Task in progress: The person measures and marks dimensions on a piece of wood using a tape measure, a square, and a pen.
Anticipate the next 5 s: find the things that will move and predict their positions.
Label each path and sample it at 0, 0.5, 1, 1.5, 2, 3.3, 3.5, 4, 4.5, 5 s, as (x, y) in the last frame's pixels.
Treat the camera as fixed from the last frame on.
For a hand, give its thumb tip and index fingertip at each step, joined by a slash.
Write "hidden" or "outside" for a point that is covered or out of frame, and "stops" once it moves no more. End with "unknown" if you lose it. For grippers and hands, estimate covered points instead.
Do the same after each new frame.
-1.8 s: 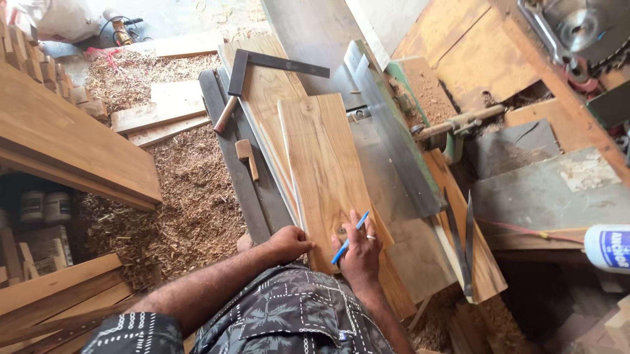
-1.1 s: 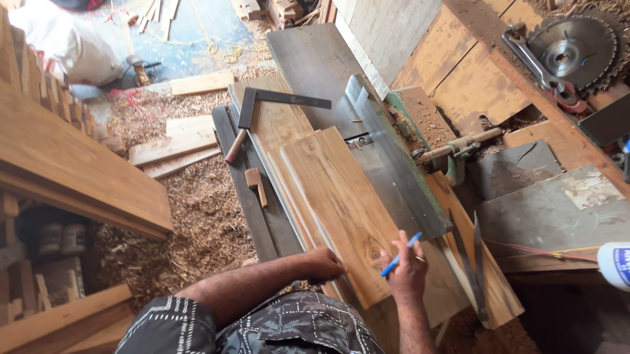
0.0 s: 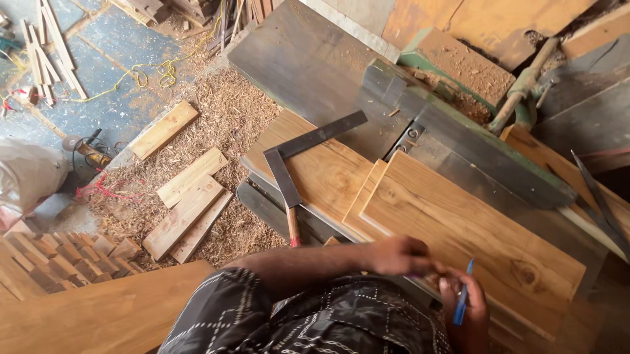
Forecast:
blue pen: (464, 293) (445, 278) (488, 286) (474, 298) (505, 294) (499, 291) stops
tape measure with green blade: (425, 267) (414, 267) (373, 222) (343, 193) (360, 200) stops
left hand: (432, 265)/(428, 266) (422, 293)/(421, 263) (379, 235)/(385, 229) (354, 199)/(350, 199) (371, 206)/(367, 204) stops
right hand: (447, 285)/(448, 274) (430, 275)/(427, 260) (451, 275)/(454, 268) (460, 284)/(468, 285) (485, 280)/(491, 280) (480, 277)/(484, 275) stops

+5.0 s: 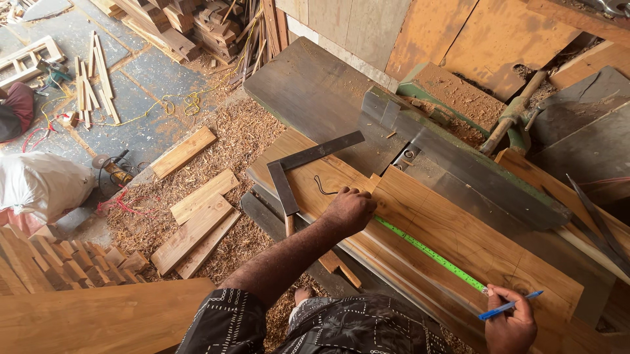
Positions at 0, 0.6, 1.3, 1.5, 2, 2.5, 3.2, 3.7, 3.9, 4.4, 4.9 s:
blue pen: (510, 306) (514, 305) (512, 309) (511, 303) (513, 300) (511, 305) (527, 313) (485, 272) (478, 277) (459, 295) (458, 289)
tape measure with green blade: (361, 209) (362, 209) (360, 210) (360, 206) (361, 203) (362, 206) (359, 202) (356, 200) (356, 197) (367, 200) (373, 203)
left hand: (372, 214)/(367, 214) (370, 210)/(369, 213) (369, 212)/(366, 214) (368, 208)/(365, 209) (370, 207)/(365, 209) (369, 207)/(366, 210) (366, 205)/(367, 205) (364, 204)/(362, 205) (363, 197)/(360, 198) (377, 206)/(373, 203) (382, 210)/(378, 208)
right hand: (490, 289)/(493, 291) (493, 288)/(496, 288) (492, 291)/(495, 291) (493, 287)/(496, 286) (496, 284)/(498, 284) (491, 289)/(494, 289) (511, 296)/(515, 294) (467, 266)/(478, 256) (458, 263)/(467, 249) (442, 292)/(453, 279) (441, 289)/(455, 274)

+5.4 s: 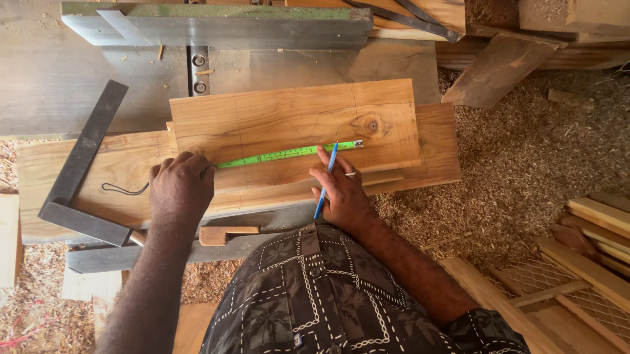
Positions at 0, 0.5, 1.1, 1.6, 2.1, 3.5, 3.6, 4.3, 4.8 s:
blue pen: (326, 180) (325, 177) (364, 166) (375, 158) (376, 159) (346, 154) (344, 153) (348, 158) (363, 153)
tape measure with green blade: (197, 171) (198, 172) (197, 173) (201, 173) (197, 173) (176, 172) stops
left hand: (212, 170)/(206, 170) (213, 171)/(206, 172) (212, 170)/(208, 172) (215, 172)/(209, 173) (208, 167)/(209, 169) (180, 172)/(185, 170) (179, 170)/(185, 167) (187, 166)/(184, 168) (191, 168)/(185, 169)
right hand: (315, 190)/(314, 172) (316, 189)/(313, 169) (346, 167)/(344, 146) (357, 151)/(352, 147) (355, 154)/(351, 151) (325, 152)/(321, 147) (323, 151)/(318, 147) (327, 154)/(325, 150) (345, 145)/(338, 145)

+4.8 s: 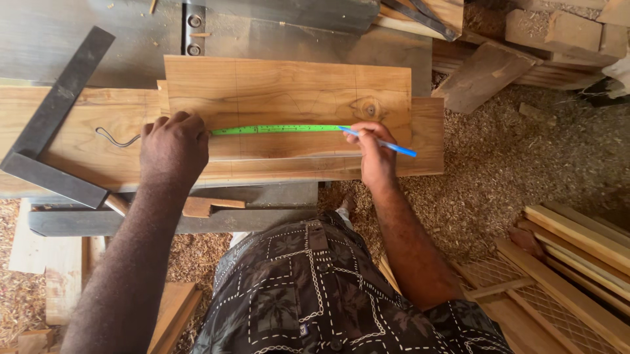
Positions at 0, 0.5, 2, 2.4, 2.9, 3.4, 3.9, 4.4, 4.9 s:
blue pen: (378, 141) (366, 147) (367, 141) (370, 143) (369, 144) (326, 141) (317, 138) stops
right hand: (362, 131)/(355, 130) (343, 139)/(340, 133) (345, 135)/(341, 130) (346, 136)/(343, 132) (346, 138)/(344, 134) (305, 137)/(303, 133) (301, 134)/(296, 130) stops

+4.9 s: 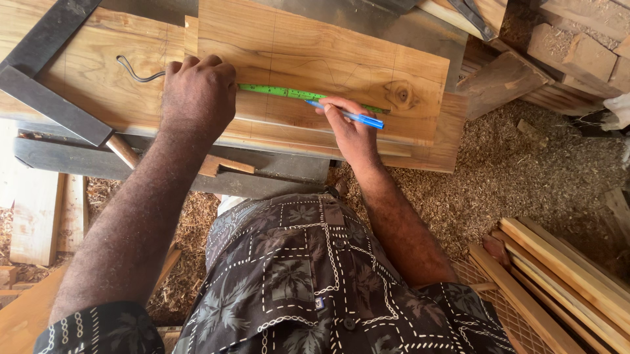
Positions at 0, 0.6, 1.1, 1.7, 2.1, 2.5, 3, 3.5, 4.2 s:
short wooden board with a knot: (319, 72) (319, 72) (319, 72) (319, 72) (319, 72) (319, 72) (319, 72) (319, 72) (343, 97)
blue pen: (345, 114) (344, 114) (343, 114) (346, 116) (368, 123) (370, 123) (388, 127) (455, 160) (441, 154)
tape measure with green blade: (217, 84) (215, 83) (216, 82) (220, 83) (210, 81) (147, 140) (142, 133) (152, 120) (165, 103)
left hand: (231, 83)/(228, 86) (232, 85)/(226, 86) (231, 85)/(228, 86) (233, 84)/(229, 85) (216, 73)/(210, 74) (112, 134)/(114, 104) (108, 125)/(109, 105) (140, 96)/(124, 67) (53, 130)/(12, 126)
right hand: (329, 107)/(324, 101) (327, 108)/(321, 103) (328, 108)/(322, 103) (329, 112)/(322, 110) (353, 120)/(347, 116) (356, 120)/(350, 115) (383, 119)/(375, 113) (451, 147)/(451, 136) (430, 144)/(442, 133)

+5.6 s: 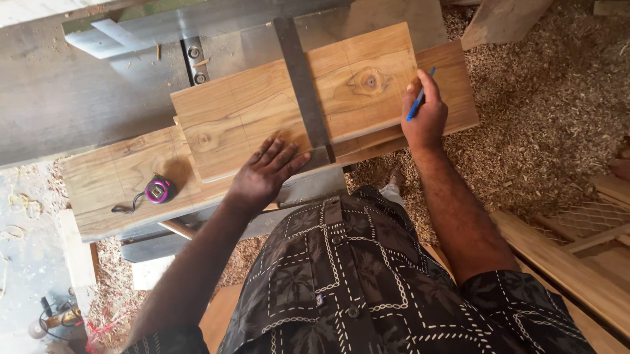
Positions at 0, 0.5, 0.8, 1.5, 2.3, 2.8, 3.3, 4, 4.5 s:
blue pen: (420, 94) (421, 95) (422, 97) (421, 101) (418, 96) (418, 95) (416, 96) (351, 142) (355, 146)
right hand: (410, 86)/(422, 70) (411, 87)/(421, 71) (412, 89)/(422, 73) (412, 92)/(421, 76) (409, 86)/(420, 70) (408, 87)/(418, 71) (411, 91)/(420, 70) (338, 133)/(332, 123) (340, 139)/(333, 130)

